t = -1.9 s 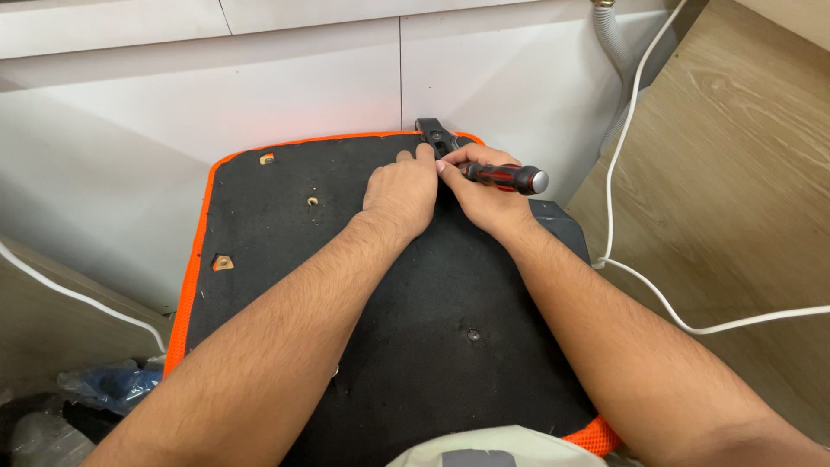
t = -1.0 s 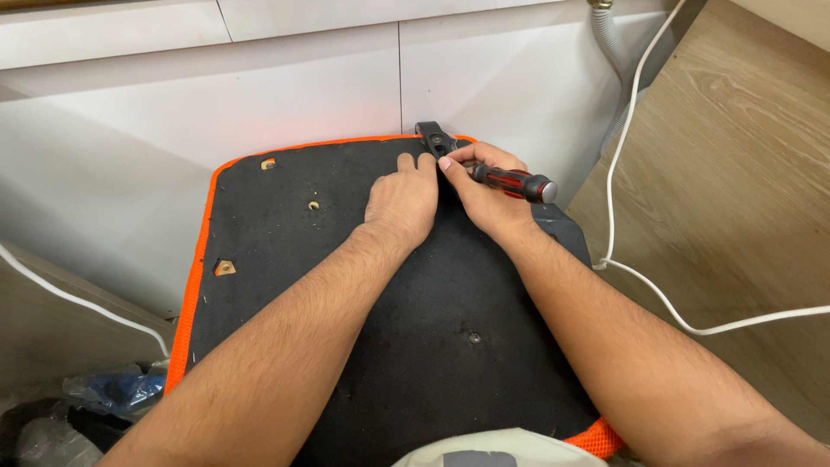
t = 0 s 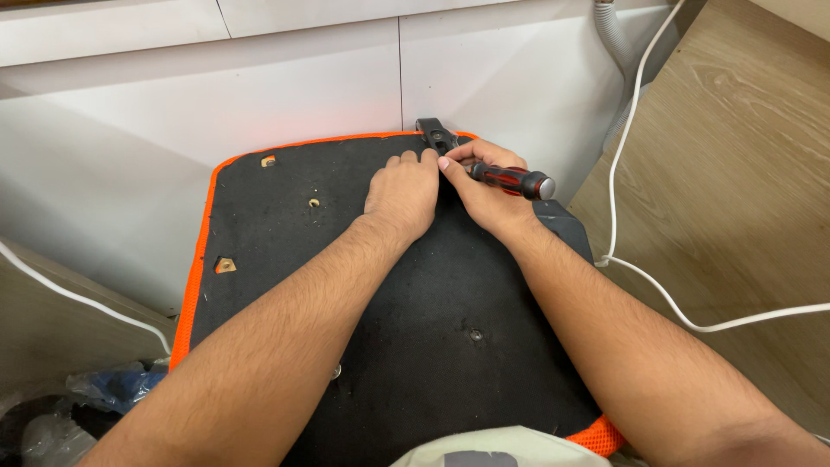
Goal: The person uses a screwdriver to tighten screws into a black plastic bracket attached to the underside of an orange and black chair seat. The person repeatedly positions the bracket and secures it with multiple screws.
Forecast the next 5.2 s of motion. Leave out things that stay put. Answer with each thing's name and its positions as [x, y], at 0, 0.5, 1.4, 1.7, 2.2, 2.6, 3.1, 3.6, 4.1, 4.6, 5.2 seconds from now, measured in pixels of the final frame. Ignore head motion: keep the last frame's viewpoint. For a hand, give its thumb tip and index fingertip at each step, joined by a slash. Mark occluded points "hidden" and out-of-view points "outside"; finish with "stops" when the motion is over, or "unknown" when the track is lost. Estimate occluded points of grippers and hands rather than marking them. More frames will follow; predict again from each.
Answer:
small black screw: hidden hidden hidden hidden hidden hidden [403, 159] [403, 159] [403, 159] [401, 146] [399, 132]
left hand: [422, 191]/[422, 170] [422, 192]/[421, 164] [424, 187]/[429, 159] [424, 198]/[430, 172] [395, 185]/[395, 172] [395, 191]/[400, 181] [406, 199]/[403, 189] [404, 194]/[398, 179] [425, 183]/[411, 161] [413, 183]/[414, 166] [398, 145]/[398, 113]
right hand: [442, 162]/[447, 161] [447, 155]/[449, 156] [447, 154]/[450, 156] [447, 154]/[449, 156] [437, 164]/[454, 178] [437, 166]/[458, 178] [440, 164]/[445, 163] [440, 171]/[448, 168] [455, 145]/[452, 173] [457, 142]/[470, 163] [443, 154]/[462, 164]

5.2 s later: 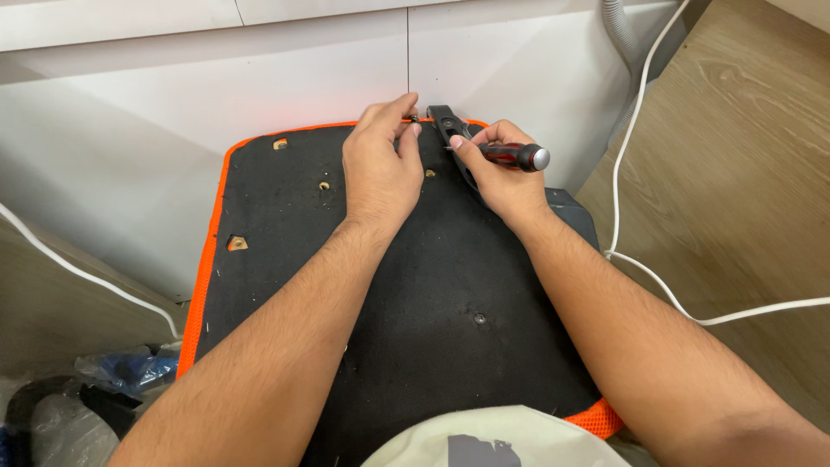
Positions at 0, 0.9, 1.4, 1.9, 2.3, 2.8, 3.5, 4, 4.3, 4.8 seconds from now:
red and black screwdriver: [495, 152] [520, 141] [523, 128] [546, 118] [612, 104] [582, 106] [506, 99] [543, 103] [550, 105] [462, 169]
small black screw: hidden hidden [427, 149] [465, 165] [498, 178] [498, 184] [494, 181] [491, 186] [491, 189] [411, 162]
small black screw: [412, 117] hidden hidden [387, 160] stops
left hand: [411, 130]/[411, 98] [399, 150]/[394, 144] [433, 155]/[432, 145] [476, 164]/[484, 158] [496, 181]/[504, 170] [495, 187]/[505, 178] [494, 187]/[503, 175] [494, 192]/[499, 183] [493, 195]/[498, 184] [410, 163]/[415, 149]
right hand: [454, 141]/[472, 151] [510, 102]/[498, 150] [490, 121]/[508, 116] [547, 87]/[544, 101] [603, 56]/[590, 95] [558, 62]/[552, 102] [488, 107]/[523, 106] [568, 91]/[527, 103] [595, 82]/[536, 117] [446, 145]/[441, 164]

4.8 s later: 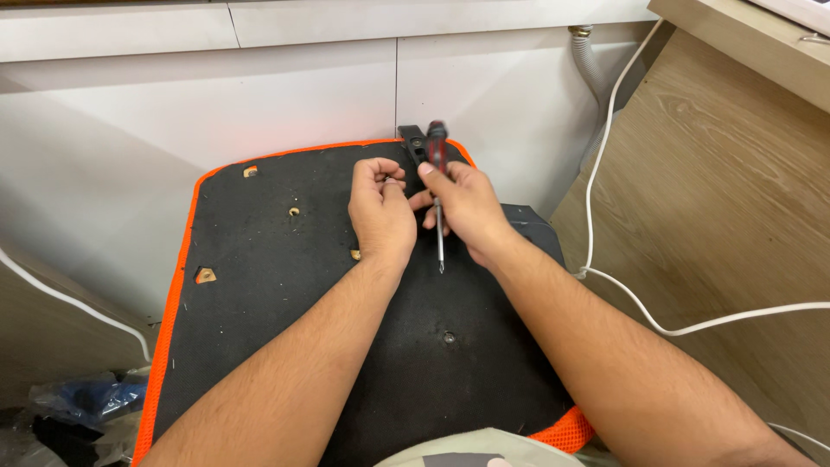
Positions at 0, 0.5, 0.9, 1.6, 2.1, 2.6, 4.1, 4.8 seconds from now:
red and black screwdriver: [438, 188] [421, 224] stops
small black screw: [392, 180] [450, 185] [481, 210] hidden hidden hidden hidden [484, 209]
left hand: [390, 181]/[395, 169] [427, 188]/[441, 181] [447, 213]/[466, 209] [443, 215]/[467, 211] [444, 217]/[459, 209] stops
right hand: [425, 166]/[420, 183] [461, 187]/[460, 187] [488, 215]/[500, 211] [488, 212]/[499, 213] [484, 213]/[493, 212] [488, 210]/[495, 211] [488, 213]/[502, 214] [493, 211]/[492, 210]

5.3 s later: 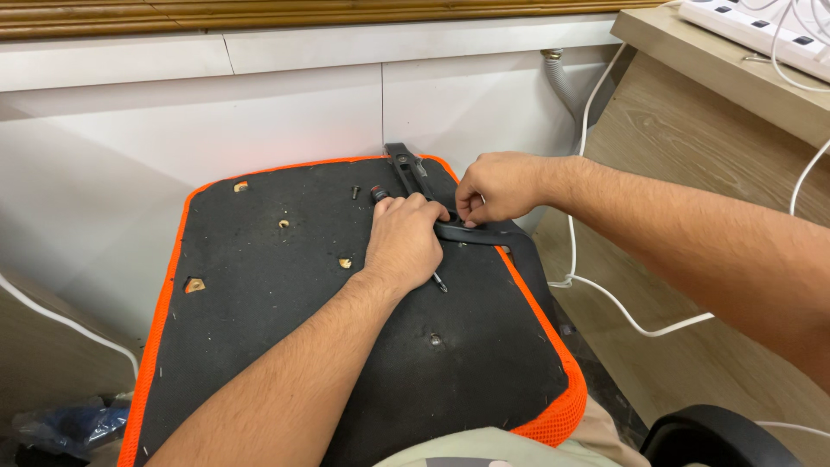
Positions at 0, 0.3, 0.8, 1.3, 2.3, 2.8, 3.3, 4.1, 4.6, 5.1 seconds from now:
red and black screwdriver: [407, 233] [407, 233] [407, 233] [407, 233] [407, 233] [407, 233] [407, 233] [467, 162] [517, 167] [504, 200]
small black screw: [466, 221] hidden hidden hidden hidden hidden [395, 189] [395, 187] [433, 214] [435, 216]
left hand: [426, 228]/[444, 218] [426, 229]/[444, 218] [425, 229]/[442, 214] [426, 230]/[445, 214] [428, 230]/[445, 215] [405, 205]/[420, 181] [398, 195]/[384, 149] [400, 188]/[373, 156] [442, 219]/[440, 194] [455, 215]/[451, 206]
right hand: [474, 227]/[477, 223] [474, 226]/[478, 221] [467, 220]/[477, 220] [475, 223]/[482, 215] [476, 219]/[481, 213] [429, 186]/[426, 183] [411, 188]/[408, 193] [478, 153]/[459, 152] [491, 165]/[500, 174] [483, 206]/[497, 208]

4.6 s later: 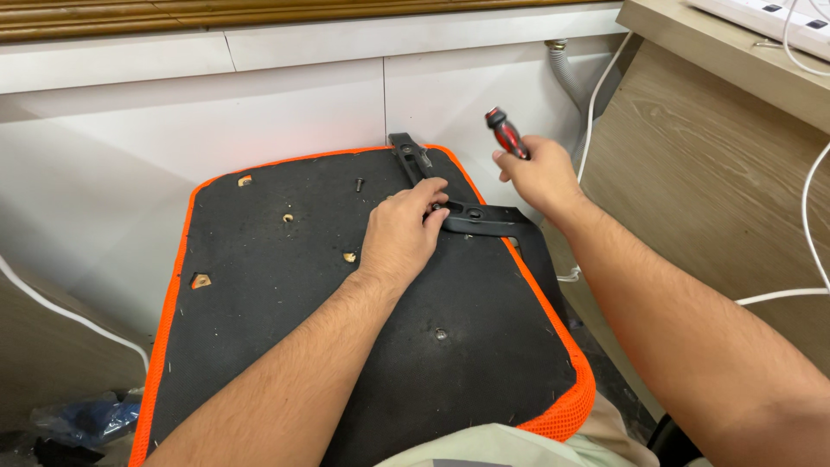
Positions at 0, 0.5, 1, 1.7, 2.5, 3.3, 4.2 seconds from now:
red and black screwdriver: [521, 156] [508, 189] [511, 194] [513, 192] [517, 189] [504, 131] [489, 131]
small black screw: [436, 205] [437, 207] [453, 210] [475, 214] stops
left hand: [445, 210]/[443, 185] [458, 206]/[454, 196] [477, 213]/[473, 205] [472, 235]/[468, 213] [472, 238]/[476, 215] [475, 240]/[470, 209] [481, 237]/[476, 207]
right hand: [495, 154]/[505, 163] [487, 196]/[502, 198] [489, 197]/[504, 201] [485, 192]/[507, 205] [483, 186]/[509, 204] [509, 96]/[491, 129] [484, 127]/[476, 130]

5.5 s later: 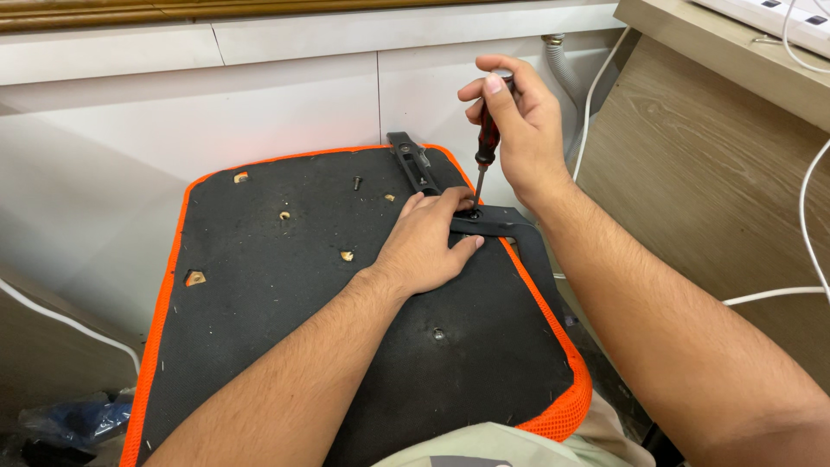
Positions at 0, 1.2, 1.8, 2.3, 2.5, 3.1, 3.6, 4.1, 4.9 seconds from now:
red and black screwdriver: [489, 140] [484, 137] [479, 142] [480, 143] [484, 142] [479, 139] [467, 141] [477, 138] [484, 141]
right hand: [489, 80]/[481, 64] [504, 67]/[475, 68] [477, 70]/[474, 76] [473, 77]/[472, 80] [485, 76]/[483, 81] [467, 74]/[471, 78] [472, 67]/[446, 88] [470, 64]/[458, 77] [497, 63]/[486, 92]

